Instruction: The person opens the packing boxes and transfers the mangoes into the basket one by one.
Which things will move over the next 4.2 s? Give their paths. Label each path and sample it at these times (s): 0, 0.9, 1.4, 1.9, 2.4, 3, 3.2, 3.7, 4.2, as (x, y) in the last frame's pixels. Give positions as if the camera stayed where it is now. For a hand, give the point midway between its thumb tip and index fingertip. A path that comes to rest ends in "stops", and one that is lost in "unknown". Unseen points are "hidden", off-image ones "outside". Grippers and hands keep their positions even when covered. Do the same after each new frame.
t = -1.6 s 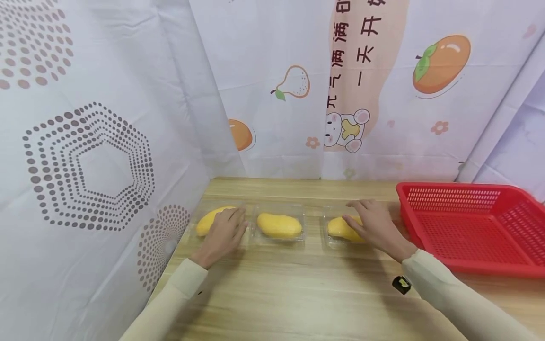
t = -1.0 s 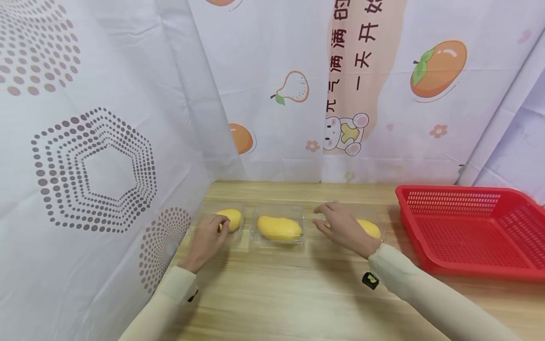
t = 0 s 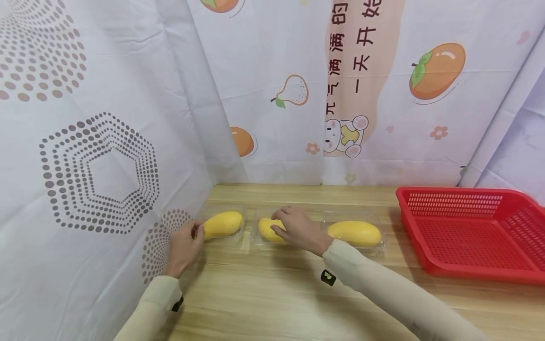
left hand: (196, 230) (182, 234) (178, 235) (183, 237) (185, 239) (188, 240) (189, 240) (189, 242) (190, 246)
right hand: (270, 226) (233, 232) (219, 236) (204, 238) (196, 241) (196, 243) (193, 245) stops

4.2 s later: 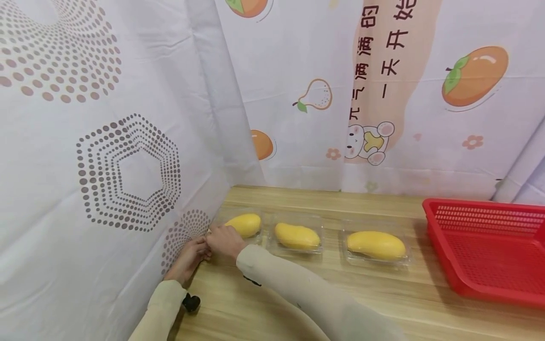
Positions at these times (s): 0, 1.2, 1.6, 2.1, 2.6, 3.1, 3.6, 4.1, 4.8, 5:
right hand: (209, 244) (209, 239) (206, 238) (207, 237) (216, 239) (232, 238) (243, 239) (252, 244) stops

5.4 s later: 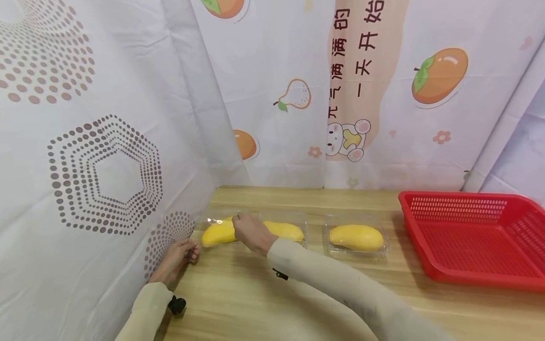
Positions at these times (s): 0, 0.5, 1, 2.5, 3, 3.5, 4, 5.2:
right hand: (234, 229) (236, 213) (238, 198) (253, 203) (252, 208) (254, 210) (252, 212) (229, 232)

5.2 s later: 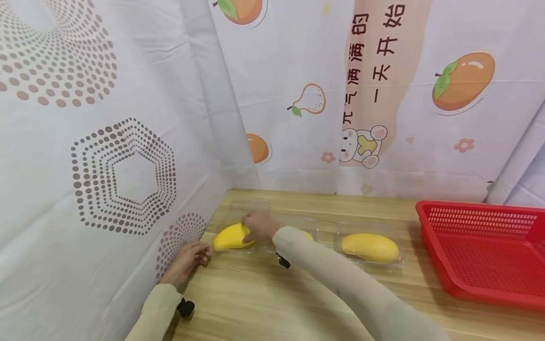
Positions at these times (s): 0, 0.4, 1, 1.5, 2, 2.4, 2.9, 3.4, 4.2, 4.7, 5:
yellow mango: (233, 237) (233, 236) (233, 237) (233, 238) (233, 236) (233, 232) (235, 228) (238, 225) (247, 221) (252, 217) (256, 215)
right hand: (239, 236) (239, 234) (240, 240) (240, 241) (240, 237) (240, 233) (241, 230) (245, 227) (255, 222) (260, 219) (264, 218)

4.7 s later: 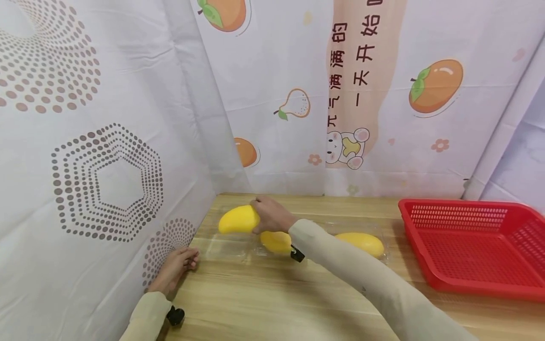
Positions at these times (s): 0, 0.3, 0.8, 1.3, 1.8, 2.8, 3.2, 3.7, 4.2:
yellow mango: (240, 220) (244, 218) (253, 215) (261, 213) (270, 211) (289, 211) (298, 210) (310, 209) (324, 207)
right hand: (249, 222) (253, 221) (262, 218) (269, 217) (278, 214) (299, 213) (307, 213) (319, 213) (334, 212)

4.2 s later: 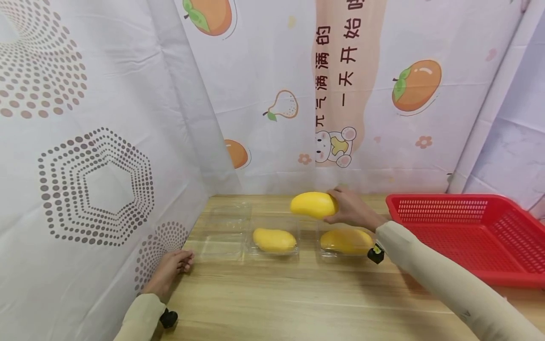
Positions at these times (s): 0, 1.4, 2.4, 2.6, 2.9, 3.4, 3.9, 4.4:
yellow mango: (313, 205) (351, 204) (382, 204) (389, 205) (399, 205) (426, 207) (452, 212) (470, 220)
right hand: (323, 210) (362, 210) (391, 212) (397, 213) (407, 213) (437, 218) (465, 225) (488, 232)

